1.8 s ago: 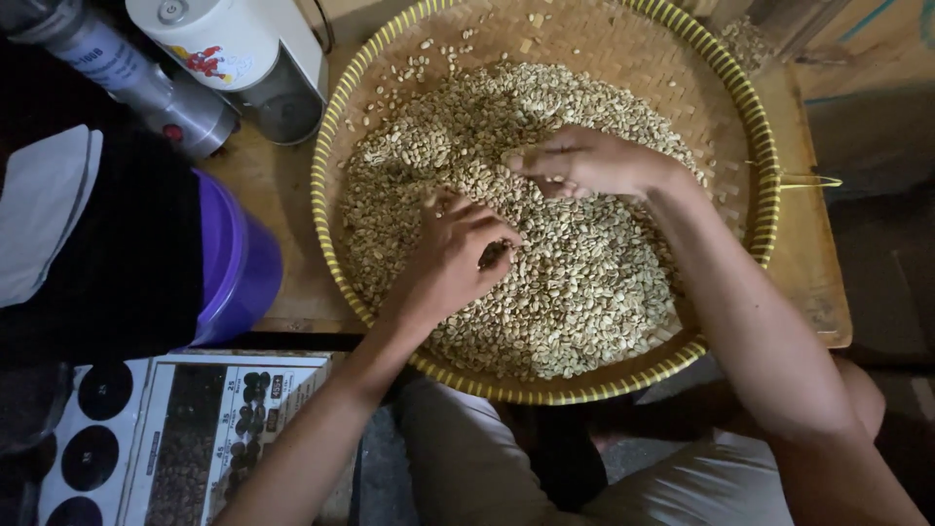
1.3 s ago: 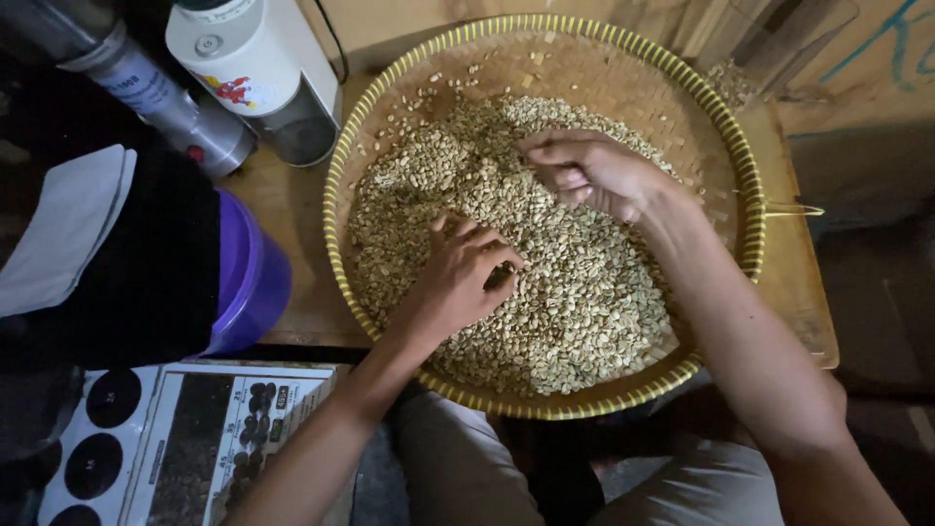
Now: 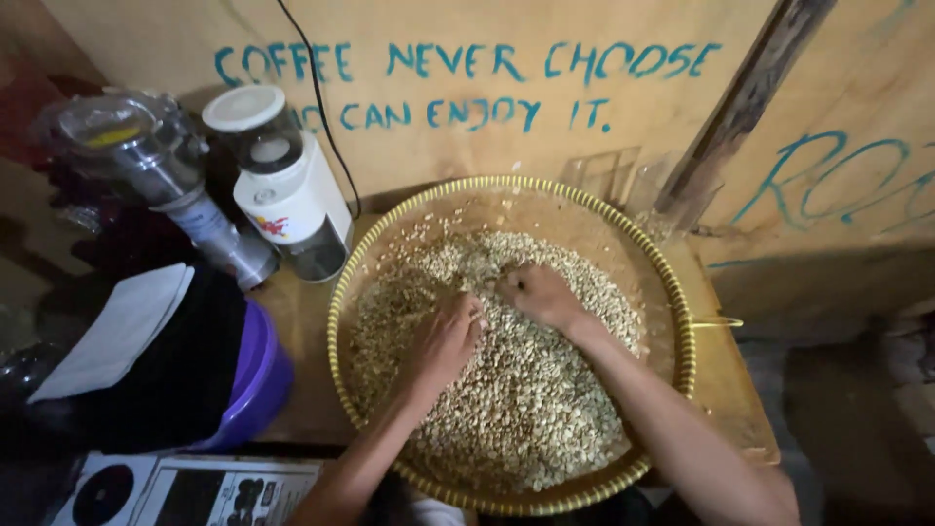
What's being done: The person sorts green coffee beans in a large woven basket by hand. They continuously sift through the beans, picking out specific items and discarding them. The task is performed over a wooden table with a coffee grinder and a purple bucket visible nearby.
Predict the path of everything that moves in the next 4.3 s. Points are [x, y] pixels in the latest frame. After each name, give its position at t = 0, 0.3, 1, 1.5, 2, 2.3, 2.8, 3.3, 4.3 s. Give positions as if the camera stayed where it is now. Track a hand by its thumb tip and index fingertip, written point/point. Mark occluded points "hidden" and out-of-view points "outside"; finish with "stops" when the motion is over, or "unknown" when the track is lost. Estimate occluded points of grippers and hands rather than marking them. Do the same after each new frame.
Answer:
left hand: [469, 323]/[475, 306] [462, 310]/[467, 289] [463, 306]/[485, 288] [492, 321]/[514, 301] [464, 294]/[475, 283] [466, 305]/[470, 289] [510, 342]/[506, 326] [484, 318]/[488, 308] [468, 310]/[475, 299]
right hand: [503, 292]/[515, 312] [502, 259]/[507, 294] [516, 286]/[502, 288] [498, 257]/[488, 257] [505, 326]/[503, 314] [503, 298]/[497, 286] [512, 317]/[500, 303] [508, 303]/[497, 292] [497, 311]/[487, 295]

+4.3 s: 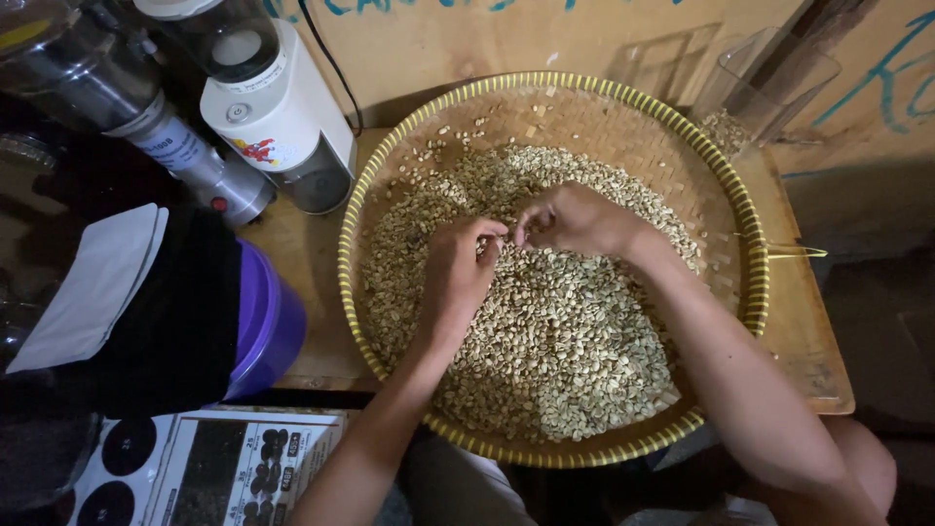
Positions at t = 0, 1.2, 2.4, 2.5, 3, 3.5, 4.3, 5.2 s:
left hand: [495, 245]/[502, 233] [497, 253]/[496, 247] [531, 261]/[532, 257] [531, 261]/[534, 257] [516, 233]/[513, 228] [518, 239]/[510, 234] [514, 248]/[515, 233] [498, 239]/[501, 230]
right hand: [530, 247]/[517, 227] [516, 254]/[508, 234] [523, 182]/[541, 218] [520, 181]/[540, 218] [524, 198]/[529, 229] [526, 199]/[530, 232] [532, 203]/[520, 221] [531, 255]/[524, 267]

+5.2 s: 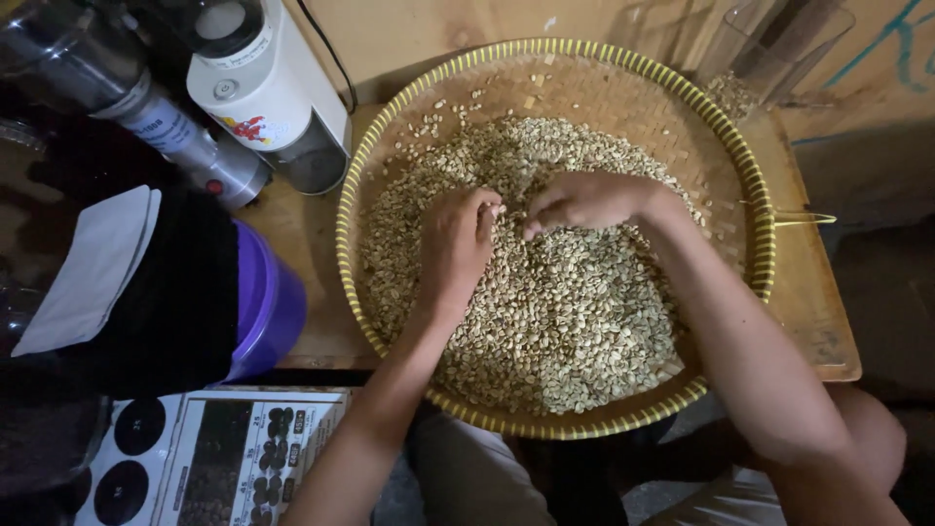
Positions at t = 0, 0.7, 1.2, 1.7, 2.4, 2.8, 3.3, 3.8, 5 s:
left hand: [492, 212]/[496, 202] [486, 213]/[494, 204] [517, 234]/[511, 224] [485, 211]/[493, 195] [486, 211]/[487, 200] [484, 208]/[485, 200] [492, 206]/[486, 200] [471, 214]/[483, 202] [458, 200]/[463, 185]
right hand: [526, 226]/[520, 239] [527, 205]/[517, 204] [543, 212]/[535, 205] [537, 233]/[529, 228] [528, 246]/[524, 249] [522, 292]/[511, 292] [518, 210]/[510, 194] [529, 189]/[513, 177] [496, 256]/[482, 247]

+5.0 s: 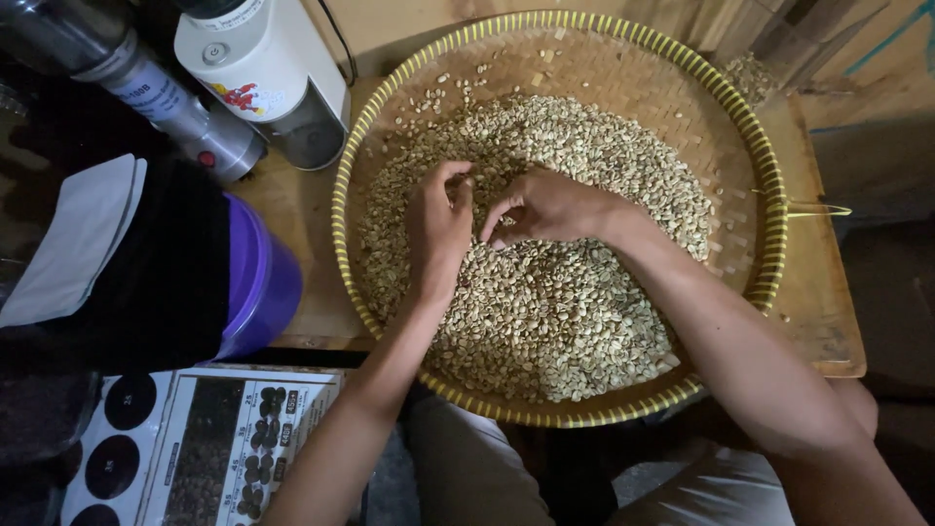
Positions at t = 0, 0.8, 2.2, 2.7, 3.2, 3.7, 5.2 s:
left hand: [463, 183]/[469, 167] [475, 190]/[476, 177] [524, 211]/[545, 190] [555, 272]/[548, 225] [484, 198]/[502, 181] [500, 199]/[507, 187] [508, 206]/[509, 193]
right hand: [501, 243]/[486, 232] [498, 249]/[490, 234] [547, 119]/[556, 140] [549, 120]/[547, 143] [532, 146]/[524, 168] [555, 243]/[545, 230] [534, 252]/[537, 245]

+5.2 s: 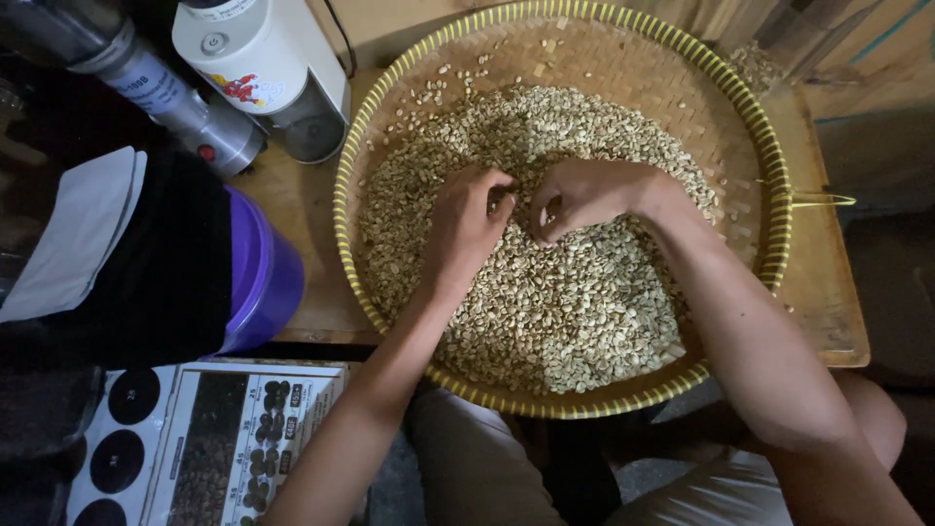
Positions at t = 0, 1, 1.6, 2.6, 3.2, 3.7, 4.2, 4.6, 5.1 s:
right hand: [534, 243]/[537, 236] [535, 256]/[534, 249] [527, 256]/[530, 252] [549, 231]/[545, 214] [548, 170]/[543, 152] [552, 218]/[541, 206] [542, 218]/[541, 207] [545, 218]/[543, 205] [542, 224]/[523, 192]

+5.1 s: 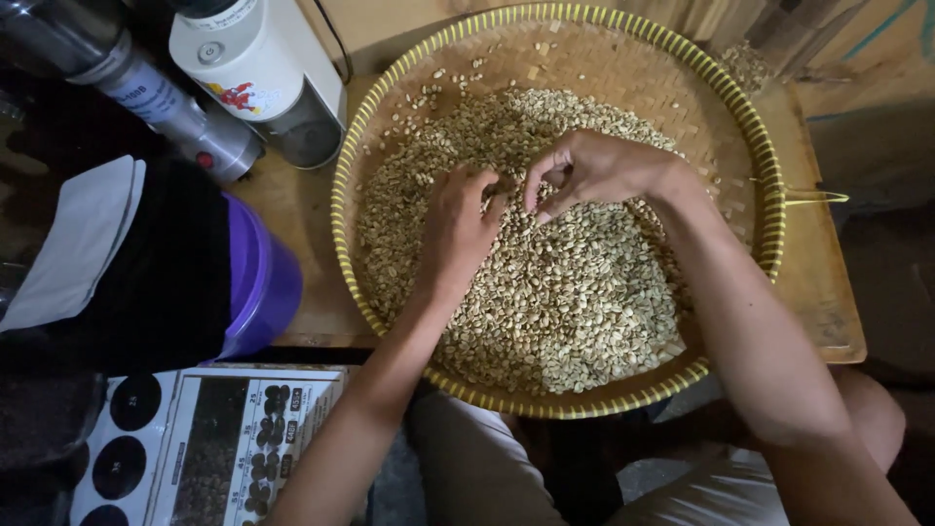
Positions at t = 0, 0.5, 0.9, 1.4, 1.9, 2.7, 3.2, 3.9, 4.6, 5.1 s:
pile of green coffee beans: [526, 238] [524, 243] [525, 248] [505, 249] [507, 242] [500, 252] [490, 254] [510, 242] stops
left hand: [501, 198]/[497, 183] [441, 174]/[420, 153] [500, 165]/[477, 144] [620, 201]/[603, 156] [531, 139]/[525, 115] [469, 168]/[472, 155] [451, 175]/[447, 172] [442, 177]/[459, 163] [441, 172]/[462, 152] [436, 168]/[447, 155]
right hand: [535, 224]/[517, 191] [576, 81]/[572, 115] [583, 78]/[579, 101] [619, 48]/[614, 77] [598, 60]/[591, 90] [578, 63]/[595, 92] [634, 44]/[636, 63] [555, 80]/[540, 88] [511, 175]/[525, 172] [475, 250]/[464, 231]

